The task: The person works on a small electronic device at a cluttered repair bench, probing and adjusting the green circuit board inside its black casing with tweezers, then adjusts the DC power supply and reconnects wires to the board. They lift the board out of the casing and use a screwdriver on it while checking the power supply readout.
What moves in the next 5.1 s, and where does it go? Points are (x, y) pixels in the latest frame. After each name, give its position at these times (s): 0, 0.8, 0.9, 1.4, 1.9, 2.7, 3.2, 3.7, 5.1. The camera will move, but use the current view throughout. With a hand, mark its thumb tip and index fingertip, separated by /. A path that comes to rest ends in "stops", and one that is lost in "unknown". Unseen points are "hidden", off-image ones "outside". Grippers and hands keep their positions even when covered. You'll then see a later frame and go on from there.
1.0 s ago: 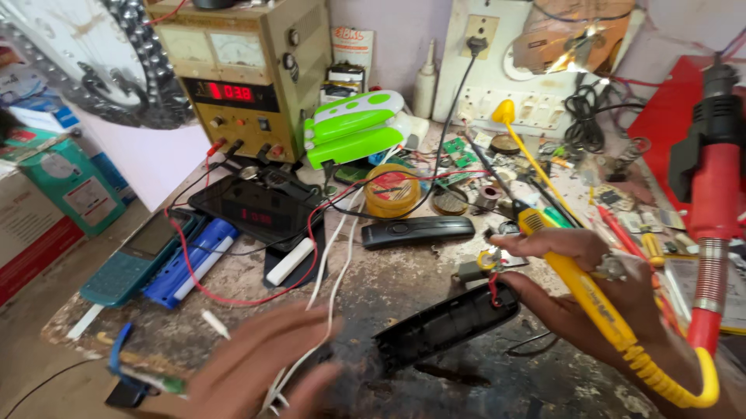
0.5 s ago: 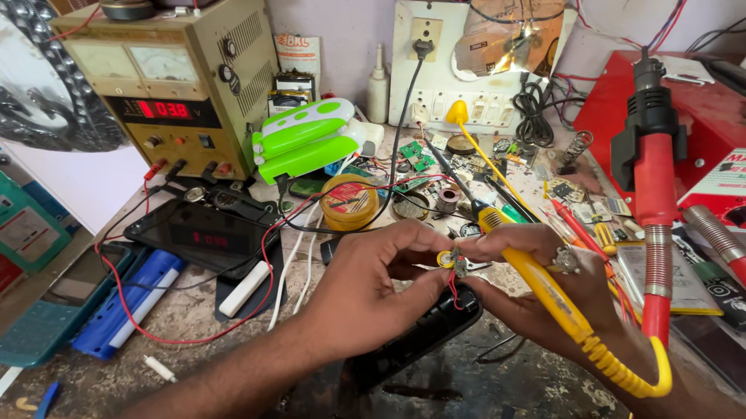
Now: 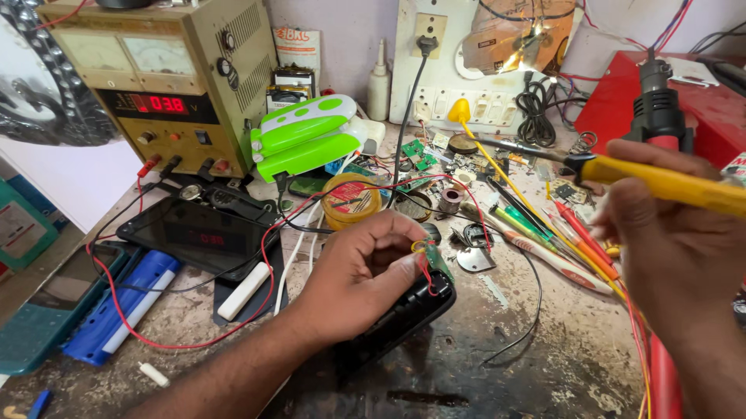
yellow soldering iron: (647, 178) (557, 193) (543, 181) (493, 135) (638, 170) (604, 213) (595, 217) (582, 213) (583, 219)
black plastic device casing: (399, 319) (353, 313) (349, 314) (333, 308) (332, 284) (341, 281) (342, 281) (338, 283) (337, 287)
green circuit board with wires: (436, 261) (394, 249) (388, 249) (376, 242) (385, 242) (397, 239) (395, 238) (393, 239) (388, 248)
left hand: (418, 264)/(423, 245) (372, 251)/(376, 234) (366, 250)/(370, 232) (354, 244)/(359, 224) (361, 229)/(371, 214) (369, 225)/(378, 206) (367, 225)/(376, 204) (367, 222)/(378, 208) (371, 222)/(384, 210)
right hand: (622, 180)/(625, 151) (528, 185)/(538, 186) (508, 174)/(517, 179) (457, 145)/(473, 148) (663, 167)/(634, 179) (637, 209)/(613, 216) (626, 213)/(607, 219) (608, 205)/(589, 212) (607, 209)/(590, 213)

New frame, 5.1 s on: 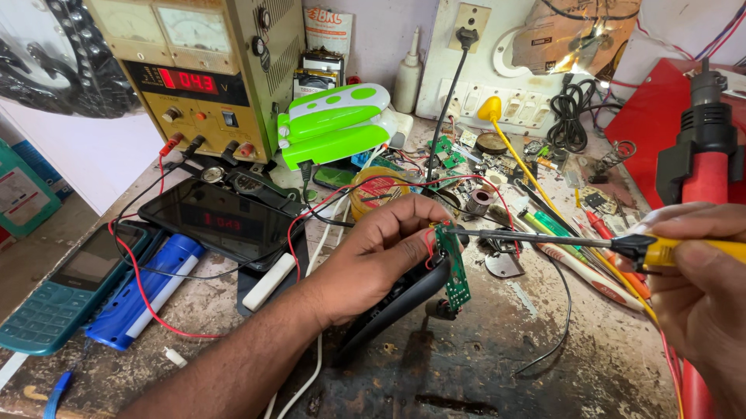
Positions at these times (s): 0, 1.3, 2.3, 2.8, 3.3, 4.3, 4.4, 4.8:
black plastic device casing: (396, 305) (398, 303) (404, 293) (402, 296) (405, 292) (403, 294) (404, 294) (403, 288)
green circuit board with wires: (452, 268) (454, 261) (456, 253) (452, 256) (453, 257) (452, 260) (453, 260) (452, 254)
left hand: (436, 239)/(449, 228) (433, 232)/(446, 218) (428, 224)/(433, 185) (425, 221)/(438, 197) (429, 223)/(438, 203) (423, 220)/(431, 208) stops
right hand: (696, 246)/(672, 247) (692, 248)/(668, 250) (690, 250)/(663, 247) (694, 252)/(665, 253) (704, 243)/(670, 247) (711, 253)/(674, 251) (711, 252)/(672, 250) (704, 251)/(666, 246)

